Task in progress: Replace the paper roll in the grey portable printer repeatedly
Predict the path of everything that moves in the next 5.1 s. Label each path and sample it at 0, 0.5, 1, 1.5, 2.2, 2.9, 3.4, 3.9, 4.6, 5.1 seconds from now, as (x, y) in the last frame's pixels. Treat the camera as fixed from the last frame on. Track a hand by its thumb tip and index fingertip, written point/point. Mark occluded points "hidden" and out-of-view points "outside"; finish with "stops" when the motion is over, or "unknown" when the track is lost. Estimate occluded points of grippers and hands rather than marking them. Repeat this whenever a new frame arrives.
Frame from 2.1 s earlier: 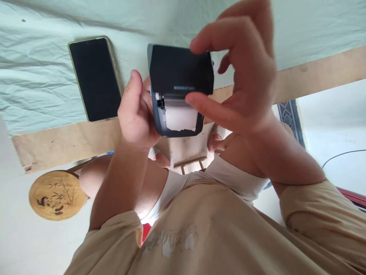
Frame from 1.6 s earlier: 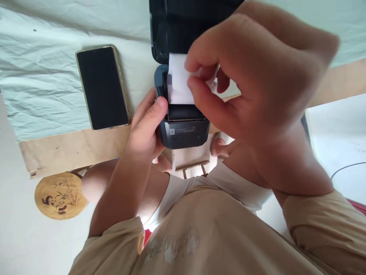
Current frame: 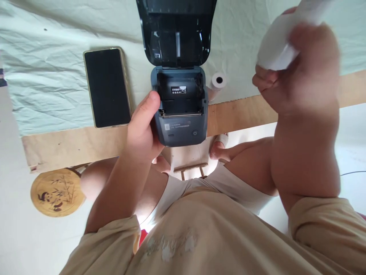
grey portable printer: (180, 105) (182, 105) (185, 103) (185, 106) (185, 108) (185, 106) (190, 105) (187, 103) stops
white paper roll with wide black core: (281, 40) (250, 64) (255, 63) stops
white paper roll with narrow core: (216, 85) (216, 85) (213, 84) (236, 69) (187, 99) (189, 111) (192, 114) (191, 128) (190, 133) hidden
left hand: (151, 88)/(178, 90) (156, 90)/(176, 96) (160, 88)/(182, 92) unknown
right hand: (282, 34)/(271, 36) (240, 78)/(248, 53) (212, 96)/(203, 73) (236, 73)/(226, 35) (202, 94)/(193, 101) (201, 126)/(200, 124) (224, 81)/(220, 50) (203, 112)/(196, 101) (199, 117)/(194, 65) (205, 104)/(196, 65)

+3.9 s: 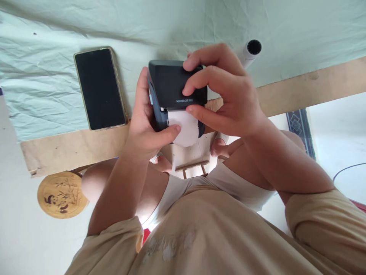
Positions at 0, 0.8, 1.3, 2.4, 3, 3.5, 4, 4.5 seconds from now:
grey portable printer: (178, 101) (176, 103) (177, 101) (177, 99) (185, 108) (179, 104) stops
white paper roll with narrow core: (184, 126) (183, 131) hidden (178, 100) (185, 104) (262, 56) (217, 71) (216, 76)
left hand: (181, 130)/(162, 69) (160, 107)/(157, 66) unknown
right hand: (194, 109)/(187, 98) (190, 114)/(184, 60) (195, 101)/(185, 59) (203, 55)/(207, 34) (195, 103)/(188, 100) (248, 54)/(233, 42) (208, 88)/(213, 63) (248, 71)/(254, 19)

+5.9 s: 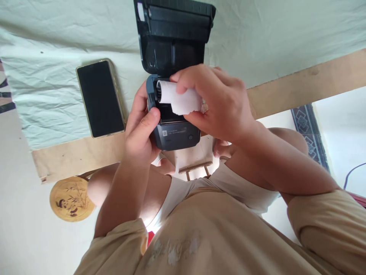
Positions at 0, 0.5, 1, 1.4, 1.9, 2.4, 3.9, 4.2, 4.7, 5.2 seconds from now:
white paper roll with wide black core: (178, 95) (171, 113) (178, 114) (180, 129) (179, 136) (178, 134) (180, 129) (177, 105) (178, 109) (275, 43)
left hand: (155, 107)/(162, 81) (157, 112)/(161, 80) (175, 131)/(161, 79) (172, 123)/(160, 84) (161, 117)/(163, 96) (165, 116)/(165, 91) (138, 95)/(162, 91) (151, 103)/(165, 90) (155, 107)/(171, 103) (152, 106)/(165, 89)
right hand: (197, 102)/(178, 93) (178, 127)/(179, 129) (219, 62)/outside (199, 112)/(192, 108) (191, 115)/(178, 89) (192, 113)/(176, 97) (191, 111)/(188, 87) (211, 62)/(217, 72) (184, 111)/(178, 105) (264, 40)/(253, 23)

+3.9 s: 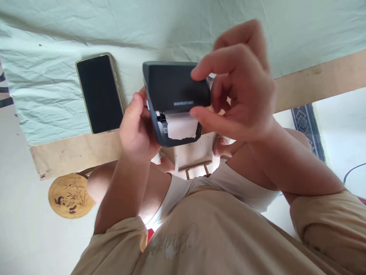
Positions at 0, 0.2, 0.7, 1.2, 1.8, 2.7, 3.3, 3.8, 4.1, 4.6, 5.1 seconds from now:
white paper roll with wide black core: (182, 126) (180, 101) (180, 106) (284, 37) (246, 52) (254, 39) stops
white paper roll with narrow core: (211, 76) (211, 76) (211, 76) (211, 76) (211, 76) (228, 67) (182, 93) (176, 113) (179, 113) (181, 114) (183, 125)
left hand: (140, 90)/(165, 87) (154, 99)/(167, 86) (158, 103)/(173, 99) (154, 101)/(167, 85) (153, 101)/(167, 84) (150, 99)/(162, 84) (156, 102)/(168, 87) (161, 111)/(168, 92) (179, 123)/(168, 87) (180, 137)/(154, 71) (179, 142)/(147, 69)
right hand: (195, 107)/(192, 82) (218, 56)/(223, 66) (186, 108)/(180, 101) (273, 32)/(260, 16) (231, 70)/(243, 41) (230, 66)/(223, 43) (194, 96)/(182, 96) (186, 124)/(188, 128) (198, 114)/(196, 109) (210, 74)/(205, 68) (199, 104)/(192, 100)

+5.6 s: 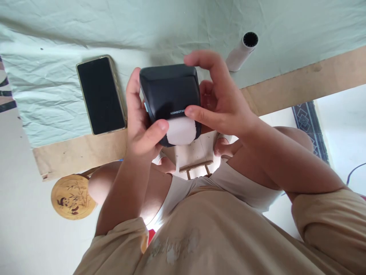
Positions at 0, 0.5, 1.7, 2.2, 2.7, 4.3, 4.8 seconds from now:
white paper roll with narrow core: (181, 131) (180, 135) (181, 135) (180, 135) (182, 134) (174, 102) (177, 105)
left hand: (165, 133)/(147, 73) (166, 119)/(163, 84) (168, 117)/(163, 83) (168, 118)/(163, 83) (148, 107)/(159, 72) (145, 101)/(163, 91) (154, 107)/(167, 93)
right hand: (186, 113)/(183, 69) (187, 121)/(178, 66) (186, 118)/(180, 63) (187, 120)/(179, 64) (191, 118)/(182, 61) (197, 68)/(196, 33) (188, 100)/(178, 94)

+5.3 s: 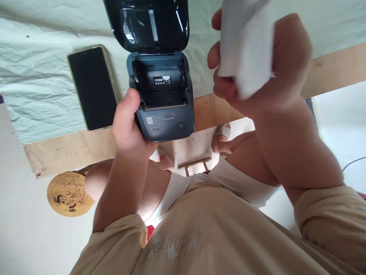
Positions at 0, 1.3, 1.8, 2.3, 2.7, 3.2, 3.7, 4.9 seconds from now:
grey portable printer: (162, 95) (164, 96) (164, 96) (164, 102) (166, 102) (164, 97) stops
white paper roll with wide black core: hidden (249, 38) (249, 27) (176, 78) (167, 84) (164, 102) (170, 103) (176, 128)
white paper roll with narrow core: (245, 42) (205, 77) (205, 77) (205, 77) (205, 77) (205, 77) (205, 77) hidden
left hand: (131, 86)/(163, 81) (131, 89)/(163, 78) (134, 88)/(160, 89) (139, 95)/(156, 81) (144, 98)/(158, 80) (142, 104)/(154, 81) (168, 120)/(156, 81) (160, 111)/(160, 85)
right hand: (232, 49)/(212, 43) (239, 55)/(246, 8) (245, 43)/outside (200, 83)/(176, 68) (184, 86)/(181, 94) (175, 120)/(177, 122) (197, 68)/(183, 52) (183, 110)/(171, 74)

